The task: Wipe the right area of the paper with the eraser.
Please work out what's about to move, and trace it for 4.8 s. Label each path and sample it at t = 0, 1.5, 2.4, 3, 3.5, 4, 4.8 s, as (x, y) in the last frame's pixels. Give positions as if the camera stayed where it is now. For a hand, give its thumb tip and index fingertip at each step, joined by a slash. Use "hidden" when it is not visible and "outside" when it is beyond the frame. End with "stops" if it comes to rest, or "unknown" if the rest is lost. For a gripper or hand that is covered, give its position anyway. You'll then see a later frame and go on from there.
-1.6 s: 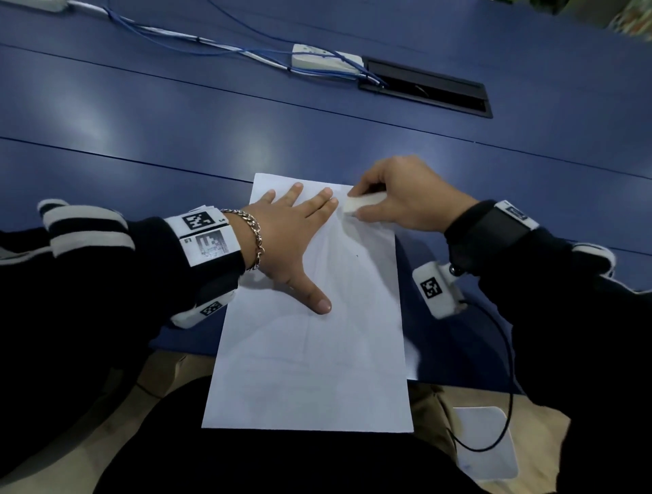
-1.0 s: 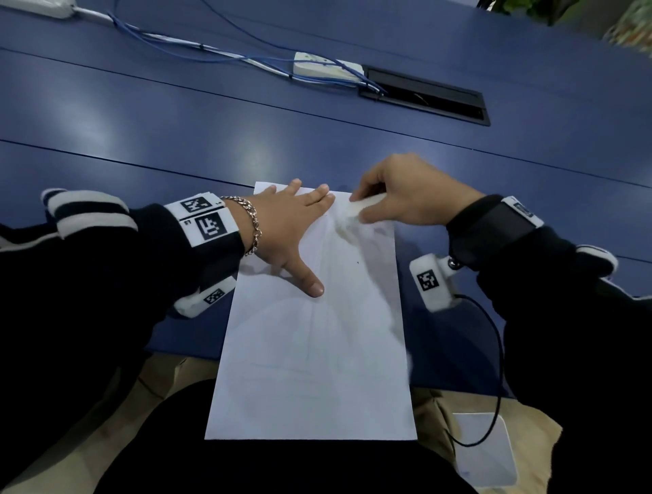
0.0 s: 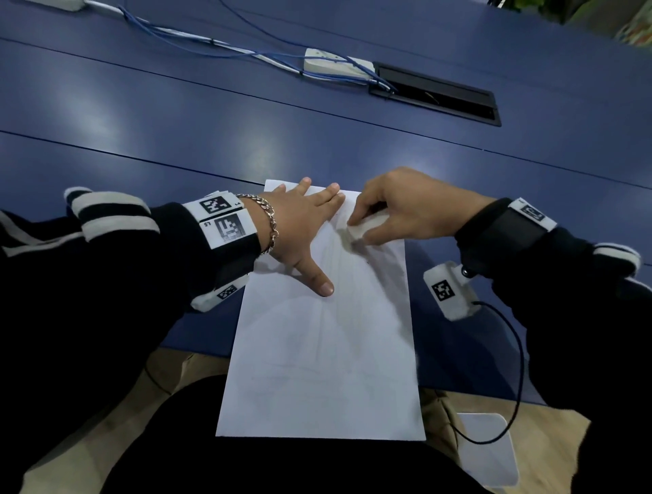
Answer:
white eraser: (368, 225) (373, 218) (362, 201) (359, 218) (360, 212) (359, 208) (351, 227)
left hand: (332, 296)/(339, 195) (332, 295)/(341, 195) (322, 283)/(332, 188) stops
right hand: (364, 237)/(354, 223) (368, 230)/(357, 216) (361, 210)/(354, 199) (356, 227)/(346, 214) (356, 223)/(348, 208) (356, 217)/(349, 204) (344, 238)/(337, 225)

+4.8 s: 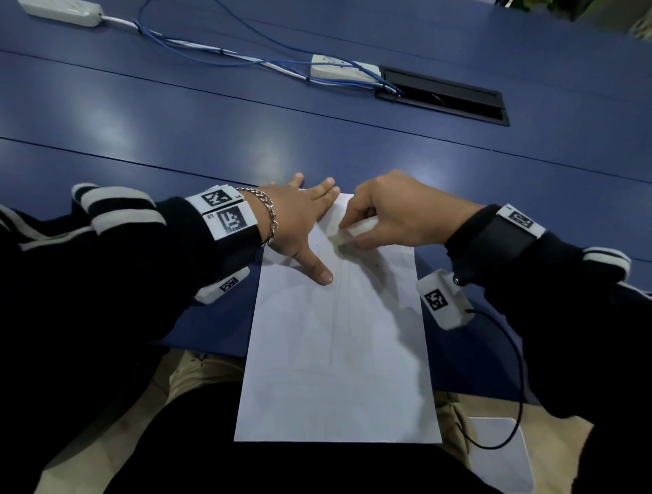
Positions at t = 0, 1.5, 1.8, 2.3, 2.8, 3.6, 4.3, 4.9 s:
white eraser: (359, 229) (378, 223) (369, 239) (366, 225) (368, 251) (401, 250) (393, 282) (379, 246)
left hand: (329, 284)/(335, 189) (328, 306)/(336, 204) (331, 304)/(337, 201) (331, 304)/(338, 201) (331, 303)/(337, 200) (338, 335)/(357, 230) (338, 336)/(356, 223) (328, 320)/(344, 213)
right hand: (351, 240)/(344, 227) (368, 232)/(369, 218) (365, 251)/(356, 238) (356, 238)/(354, 222) (359, 264)/(351, 249) (392, 260)/(385, 241) (380, 295)/(372, 281) (371, 258)/(361, 243)

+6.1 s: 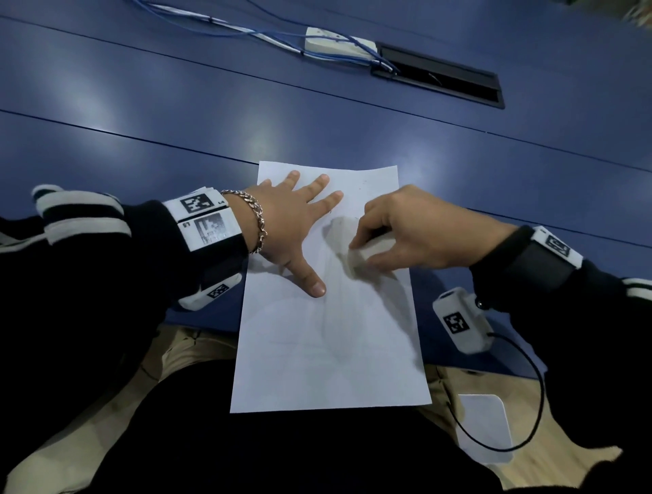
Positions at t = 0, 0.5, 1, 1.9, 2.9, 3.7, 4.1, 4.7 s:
white eraser: (375, 247) (353, 206) (347, 212) (347, 229) (352, 234) (382, 232) (362, 255) (359, 229)
left hand: (322, 297)/(338, 191) (306, 282)/(317, 181) (304, 282)/(315, 181) (302, 283)/(315, 181) (301, 286)/(317, 184) (309, 313)/(326, 203) stops
right hand: (365, 262)/(355, 250) (344, 217)/(334, 197) (338, 224)/(329, 207) (335, 241)/(325, 229) (335, 249)/(329, 237) (372, 237)/(368, 223) (346, 268)/(342, 256) (348, 242)/(342, 229)

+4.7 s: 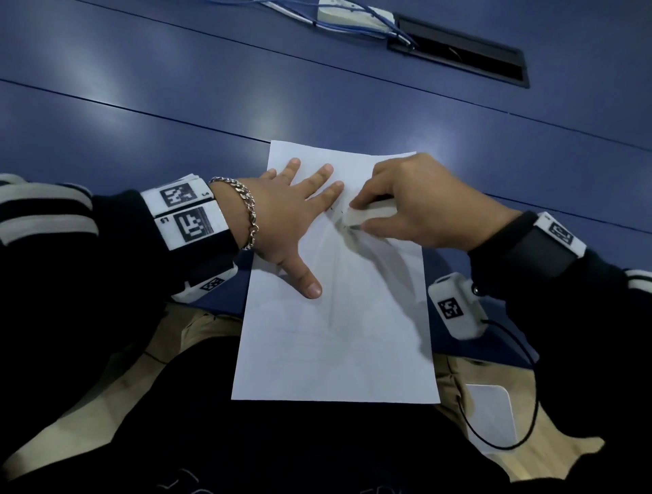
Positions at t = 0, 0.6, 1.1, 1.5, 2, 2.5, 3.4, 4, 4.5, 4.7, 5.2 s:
white eraser: (371, 212) (394, 228) (360, 225) (361, 229) (370, 211) (363, 240) (405, 234) (364, 234) (358, 248) (362, 225) (363, 255)
white sheet of paper: (339, 270) (344, 255) (344, 254) (344, 254) (347, 251) stops
left hand: (318, 297)/(338, 181) (313, 285)/(340, 176) (309, 288)/(337, 178) (308, 290)/(336, 178) (311, 288)/(335, 173) (309, 289)/(334, 174) (311, 286)/(333, 172) (308, 304)/(333, 192) stops
right hand: (358, 225)/(352, 211) (385, 236)/(377, 219) (348, 236)/(340, 222) (346, 248)/(342, 233) (358, 223)/(352, 207) (345, 254)/(345, 242) (393, 243)/(387, 225) (350, 246)/(346, 226) (343, 263)/(340, 250) (350, 240)/(346, 224) (345, 269)/(344, 256)

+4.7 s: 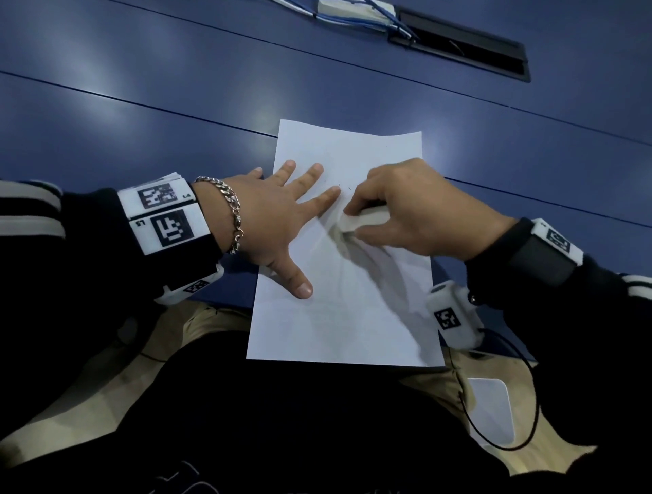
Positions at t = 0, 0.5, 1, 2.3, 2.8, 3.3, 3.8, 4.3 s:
white eraser: (365, 218) (366, 247) (405, 233) (359, 229) (416, 219) (396, 207) (379, 199) (370, 219)
white sheet of paper: (347, 242) (348, 242) (347, 236) (342, 222) stops
left hand: (310, 297)/(334, 185) (309, 296)/(334, 185) (311, 287)/(336, 181) (310, 298)/(324, 173) (308, 298)/(324, 175) (334, 277)/(351, 167) stops
right hand: (353, 233)/(348, 217) (348, 262)/(346, 249) (393, 245)/(382, 228) (346, 243)/(343, 230) (404, 229)/(396, 210) (387, 218)/(379, 199) (366, 212)/(363, 196) (358, 229)/(354, 217)

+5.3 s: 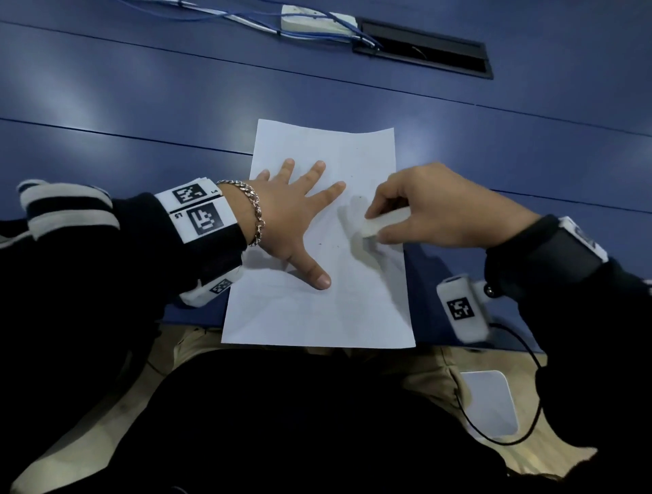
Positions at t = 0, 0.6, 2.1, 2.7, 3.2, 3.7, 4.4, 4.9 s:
white eraser: (386, 221) (363, 214) (370, 219) (393, 234) (374, 230) (360, 216) (367, 235) (365, 256)
left hand: (327, 289)/(341, 181) (327, 287)/(335, 176) (329, 289)/(345, 183) (329, 289)/(348, 183) (319, 308)/(339, 193) (320, 308)/(331, 185) (327, 313)/(344, 197) (328, 315)/(345, 197)
right hand: (377, 235)/(369, 219) (349, 225)/(346, 212) (357, 233)/(352, 220) (380, 249)/(371, 231) (363, 242)/(355, 224) (348, 227)/(345, 210) (353, 247)/(349, 229) (352, 267)/(351, 261)

